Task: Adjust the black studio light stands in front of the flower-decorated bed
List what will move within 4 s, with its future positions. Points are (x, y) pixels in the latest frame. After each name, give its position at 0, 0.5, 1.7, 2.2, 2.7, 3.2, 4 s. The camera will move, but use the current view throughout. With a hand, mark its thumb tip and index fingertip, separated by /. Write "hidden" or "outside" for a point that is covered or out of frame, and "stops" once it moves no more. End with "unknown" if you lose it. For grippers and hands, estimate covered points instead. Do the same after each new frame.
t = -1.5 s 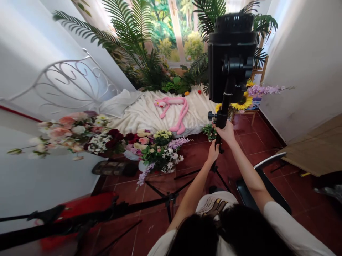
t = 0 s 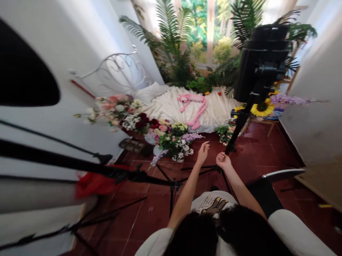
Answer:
black dome reflector lamp on stand: (80, 165) (80, 165) (44, 157) (34, 157) outside outside outside
left hand: (208, 145)/(209, 142) (144, 181)/(152, 182) (131, 178)/(131, 172) (132, 177)/(130, 172) (131, 178)/(130, 173) (131, 178)/(130, 173) (138, 181)/(133, 180)
right hand: (221, 154)/(225, 155) (168, 155)/(169, 158) (142, 173)/(133, 169) unknown

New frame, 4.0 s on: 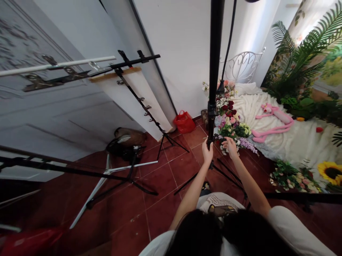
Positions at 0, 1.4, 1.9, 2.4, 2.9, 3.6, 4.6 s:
black LED studio light on stand: (318, 198) outside outside outside outside outside (328, 193)
black dome reflector lamp on stand: (213, 85) (235, 135) stops
left hand: (212, 144)/(208, 140) (316, 195)/(313, 195) (314, 195)/(312, 194) (312, 196)/(312, 194) unknown
right hand: (226, 138)/(224, 139) (311, 207)/(307, 207) (330, 210)/outside outside (331, 188)/(341, 192) (316, 214)/(308, 212) (295, 206)/(291, 202)

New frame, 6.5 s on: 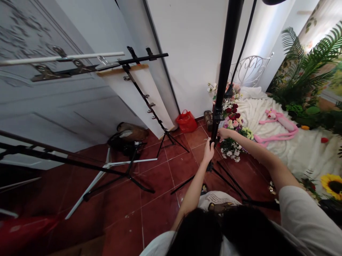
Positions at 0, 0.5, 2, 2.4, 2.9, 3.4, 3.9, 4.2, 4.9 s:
black LED studio light on stand: (329, 213) (329, 213) (329, 213) (329, 213) (329, 213) outside outside outside outside
black dome reflector lamp on stand: (221, 89) (222, 91) (219, 105) (219, 106) (222, 137) stops
left hand: (212, 143)/(213, 138) (213, 142)/(212, 138) (215, 143)/(213, 138) (215, 144)/(212, 139) (238, 166)/(237, 162) (301, 211)/(302, 206) (313, 215)/(311, 211) (312, 214)/(312, 213) (311, 212)/(312, 208)

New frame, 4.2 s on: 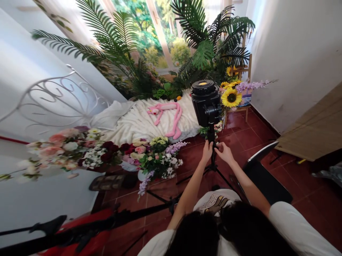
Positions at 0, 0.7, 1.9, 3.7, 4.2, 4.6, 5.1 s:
black LED studio light on stand: (211, 121) (210, 88) (210, 94) (195, 158) stops
black dome reflector lamp on stand: (85, 231) (85, 231) (85, 231) outside outside outside outside
left hand: (212, 142)/(212, 140) (211, 142)/(211, 138) (211, 142)/(210, 138) (107, 227)/(105, 219) (108, 226)/(105, 220) (110, 225)/(103, 221) (106, 227)/(103, 221)
right hand: (216, 148)/(217, 145) (205, 122)/(207, 118) (216, 150)/(217, 149) (71, 222)/(74, 214) (105, 231)/(94, 225) (77, 246)/(76, 235) outside/(6, 254)

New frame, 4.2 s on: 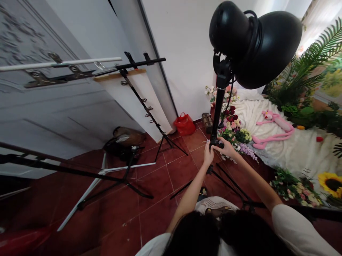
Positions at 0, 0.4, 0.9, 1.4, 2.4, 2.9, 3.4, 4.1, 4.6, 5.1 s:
black LED studio light on stand: (323, 213) (323, 213) (323, 213) (323, 213) (323, 213) outside outside outside outside outside
black dome reflector lamp on stand: (218, 110) (220, 101) (222, 87) (222, 88) (224, 139) stops
left hand: (212, 145)/(212, 140) (213, 145)/(212, 140) (212, 145)/(212, 140) (213, 145)/(212, 140) (261, 173)/(261, 171) (314, 212)/(314, 209) unknown
right hand: (214, 146)/(214, 139) (210, 139)/(211, 135) (212, 129)/(214, 120) (217, 138)/(218, 139) (273, 185)/(265, 185) (312, 229)/(303, 224) (311, 223)/(312, 230) outside (325, 205)/outside (317, 226)/(305, 225)

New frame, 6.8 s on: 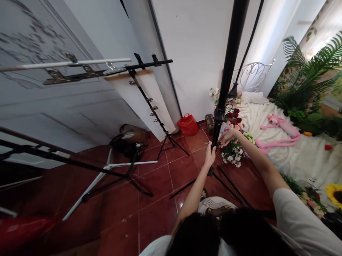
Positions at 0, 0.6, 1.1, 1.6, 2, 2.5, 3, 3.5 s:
black dome reflector lamp on stand: (224, 89) (223, 91) (225, 93) (221, 113) stops
left hand: (215, 146)/(215, 143) (214, 146)/(215, 143) (215, 146)/(214, 143) (216, 150)/(214, 143) (216, 149)/(214, 144) (217, 149)/(214, 144) (218, 159)/(213, 157) (275, 194)/(275, 195)
right hand: (222, 145)/(218, 143) (220, 146)/(218, 143) (211, 111)/(217, 98) (210, 136)/(213, 132) (215, 148)/(216, 138) (218, 141)/(220, 140) (225, 145)/(225, 145) (277, 199)/(273, 200)

